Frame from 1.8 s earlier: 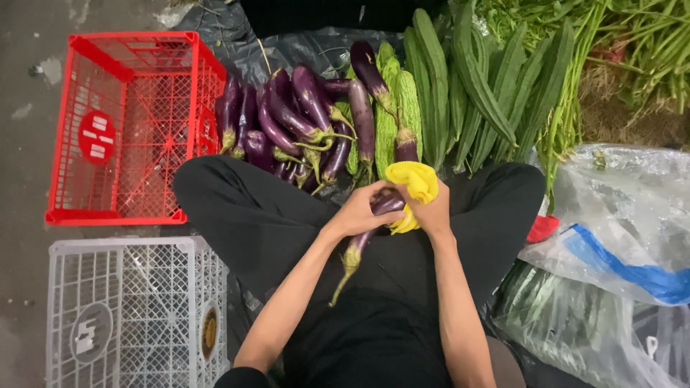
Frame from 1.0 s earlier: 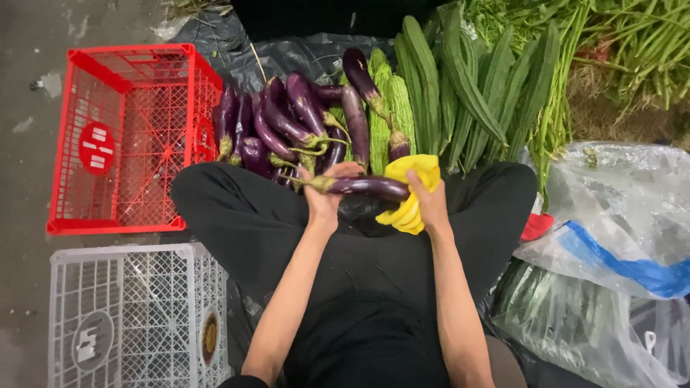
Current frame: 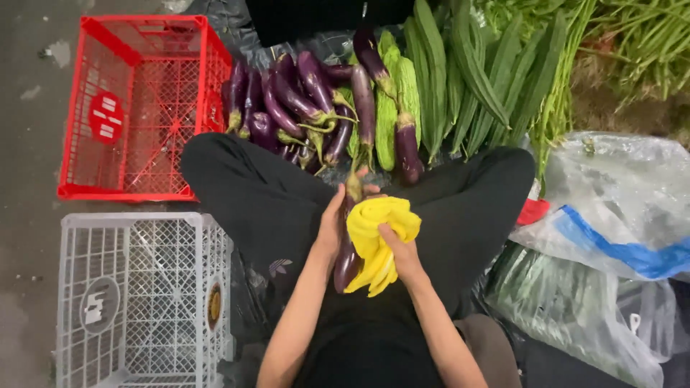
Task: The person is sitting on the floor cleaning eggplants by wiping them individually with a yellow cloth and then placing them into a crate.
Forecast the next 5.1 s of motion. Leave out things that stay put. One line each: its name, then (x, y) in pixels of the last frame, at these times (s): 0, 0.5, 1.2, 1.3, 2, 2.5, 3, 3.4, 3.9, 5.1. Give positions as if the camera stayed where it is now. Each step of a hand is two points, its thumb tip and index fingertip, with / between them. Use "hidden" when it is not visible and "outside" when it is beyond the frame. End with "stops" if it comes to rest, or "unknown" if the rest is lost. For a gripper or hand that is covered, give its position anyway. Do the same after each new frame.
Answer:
yellow cloth: (379, 237) (393, 171) (374, 196) (369, 194) (391, 169) (373, 122) (382, 204) (361, 203) (360, 227) (391, 180)
slender purple eggplant: (349, 237) (365, 204) (354, 214) (350, 220) (357, 220) (363, 204) (357, 195) (362, 197) (360, 183) (367, 204)
thick purple eggplant: (406, 151) (406, 151) (406, 151) (406, 151) (406, 151) (380, 86) (378, 101) stops
left hand: (340, 186)/(362, 170) (369, 168)/(379, 152) (351, 159)/(375, 141) (344, 164)/(367, 144) (355, 180)/(363, 161) (354, 160)/(361, 138) (343, 147)/(360, 123) (371, 168)/(384, 139) (365, 161)/(355, 129) (365, 165)/(375, 153)
right hand: (381, 230)/(384, 216) (379, 166)/(399, 145) (358, 192)/(372, 185) (354, 190)/(371, 183) (378, 164)/(391, 151) (371, 134)/(401, 87) (370, 206)/(388, 182) (361, 189)/(369, 180) (349, 224)/(357, 211) (381, 176)/(389, 155)

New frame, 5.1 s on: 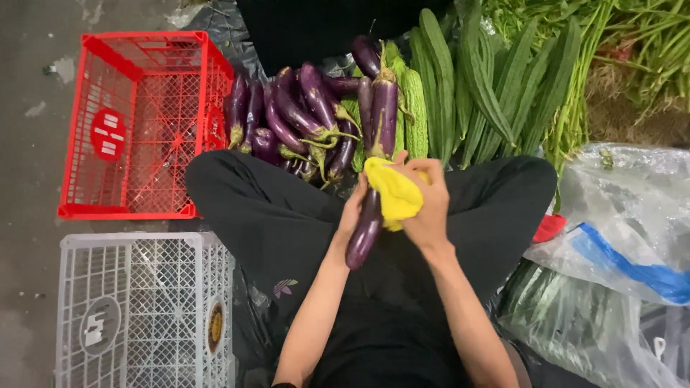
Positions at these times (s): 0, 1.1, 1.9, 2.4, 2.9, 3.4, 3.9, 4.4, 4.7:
yellow cloth: (394, 194) (358, 257) (376, 217) (375, 221) (366, 258) (372, 262) (357, 245) (380, 219) (374, 254)
slender purple eggplant: (369, 218) (359, 199) (367, 208) (366, 207) (367, 205) (370, 211) (363, 194) (367, 202) (364, 196)
left hand: (367, 178)/(377, 165) (352, 173)/(361, 149) (373, 178)/(383, 159) (372, 181)/(381, 156) (373, 165)/(378, 164) (364, 177)/(377, 170) (355, 162)/(370, 163) (364, 169)/(385, 159) (359, 167)/(375, 149)
right hand: (384, 190)/(392, 168) (344, 260)/(347, 237) (369, 216)/(377, 204) (373, 204)/(377, 198) (357, 255)/(363, 235) (358, 261)/(363, 240) (343, 240)/(345, 221) (373, 209)/(380, 195) (357, 244)/(371, 222)

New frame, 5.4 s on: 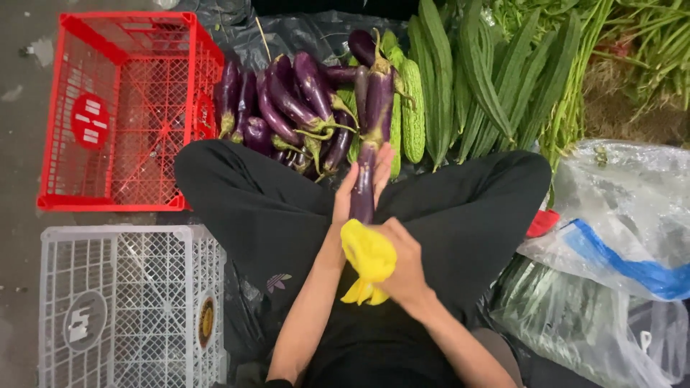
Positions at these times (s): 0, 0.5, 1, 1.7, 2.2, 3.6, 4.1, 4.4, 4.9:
yellow cloth: (368, 258) (371, 243) (393, 211) (352, 255) (399, 191) (420, 182) (407, 183) (401, 182) (401, 183)
slender purple eggplant: (362, 194) (370, 196) (380, 208) (364, 192) (371, 207) (343, 245) (66, 248) (154, 261) (167, 280)
left hand: (355, 163)/(375, 146) (366, 168)/(387, 149) (382, 180)/(398, 157) (362, 154)/(390, 135) (380, 176)/(392, 153) (382, 274)/(354, 213) (95, 252)/(48, 240) (170, 268)/(154, 261) (169, 254)/(166, 245)
right hand: (350, 253)/(361, 236) (353, 233)/(366, 220) (380, 205)/(391, 195) (341, 254)/(344, 236) (394, 175)/(400, 174) (426, 166)/(436, 162) (416, 168)/(415, 159) (410, 168)/(410, 157) (409, 168)/(409, 158)

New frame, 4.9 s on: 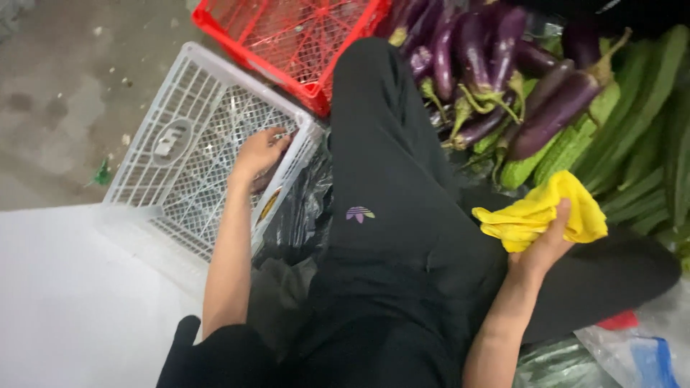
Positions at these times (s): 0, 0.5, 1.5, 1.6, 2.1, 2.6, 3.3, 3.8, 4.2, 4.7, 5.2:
yellow cloth: (541, 213) (550, 223) (550, 245) (557, 256) (542, 261) (532, 246) (468, 241) (553, 183) (487, 230) (522, 212) (557, 199)
thick purple eggplant: (554, 114) (554, 114) (554, 145) (561, 156) (490, 186) (480, 202) (468, 187) (457, 212) (469, 183) (476, 203) (466, 215)
left hand: (286, 141)/(283, 132) (373, 117)/(383, 107) (577, 164)/(593, 164) (578, 166)/(612, 161) (499, 145)/(536, 159) (504, 163)/(541, 189) (491, 150)/(500, 126) (475, 183)/(479, 187) (489, 147)/(511, 134) (501, 159)/(532, 160) (490, 173)/(504, 189)
right hand: (567, 205)/(567, 195) (572, 212)/(579, 215) (582, 246)/(578, 236) (597, 265)/(583, 243) (568, 254)/(568, 242) (529, 238)/(545, 236) (444, 243)/(469, 221) (549, 189)/(560, 157) (470, 232)/(489, 208) (509, 199)/(543, 175) (533, 185)/(560, 174)

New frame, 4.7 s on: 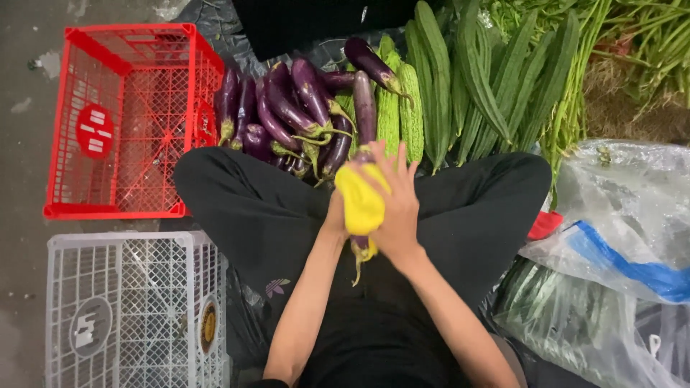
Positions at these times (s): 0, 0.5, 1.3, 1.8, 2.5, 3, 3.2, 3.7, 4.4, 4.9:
yellow cloth: (361, 199) (377, 174) (395, 186) (365, 223) (354, 197) (365, 207) (379, 157) (371, 224) (351, 188) (382, 164)
thick purple eggplant: (362, 200) (367, 212) (379, 209) (363, 197) (354, 196) (369, 179) (373, 201) (370, 181) (358, 192) (373, 209)
left hand: (339, 163)/(365, 148) (350, 173)/(371, 177) (370, 179)/(379, 171) (348, 164)/(365, 159) (351, 156)/(384, 147) (355, 156)/(388, 144) (361, 177)/(372, 173) (356, 160)/(371, 138) (346, 162)/(360, 144) (370, 178)/(371, 164)
right hand: (347, 195)/(353, 165) (354, 175)/(366, 155) (389, 189)/(399, 151) (353, 226)/(364, 191) (348, 210)/(337, 175) (345, 212)/(346, 190) (368, 156)/(379, 123) (338, 239)/(344, 206) (335, 201)/(360, 160) (374, 164)/(396, 134)

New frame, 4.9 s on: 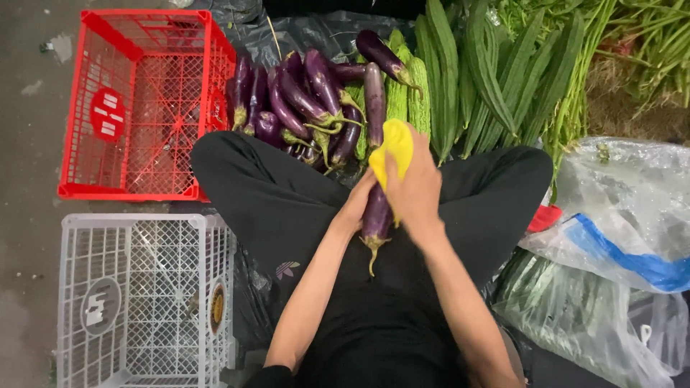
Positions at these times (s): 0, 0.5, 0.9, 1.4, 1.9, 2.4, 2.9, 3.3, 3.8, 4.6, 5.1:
yellow cloth: (392, 154) (379, 169) (365, 199) (371, 168) (373, 159) (374, 183) (374, 166) (368, 176) (382, 179) (384, 194) (372, 196)
thick purple eggplant: (379, 200) (373, 197) (365, 174) (367, 196) (368, 193) (370, 187) (371, 195) (370, 191) (377, 184) (380, 190) (379, 174)
left hand: (377, 169)/(379, 155) (369, 166)/(376, 156) (350, 156)/(371, 138) (357, 163)/(366, 160) (357, 167)/(366, 155) (367, 167)/(383, 152) (366, 164)/(378, 149) (357, 157)/(366, 141) (364, 168)/(372, 157) (374, 149)/(406, 153) (363, 143)/(406, 147)
right hand: (385, 154)/(407, 124) (371, 174)/(395, 140) (359, 215)/(364, 174) (378, 182)/(376, 142) (379, 171)/(377, 129) (371, 197)/(365, 166) (371, 173)/(373, 134) (362, 189)/(362, 157) (371, 179)/(388, 144) (371, 179)/(374, 162) (356, 203)/(357, 179)

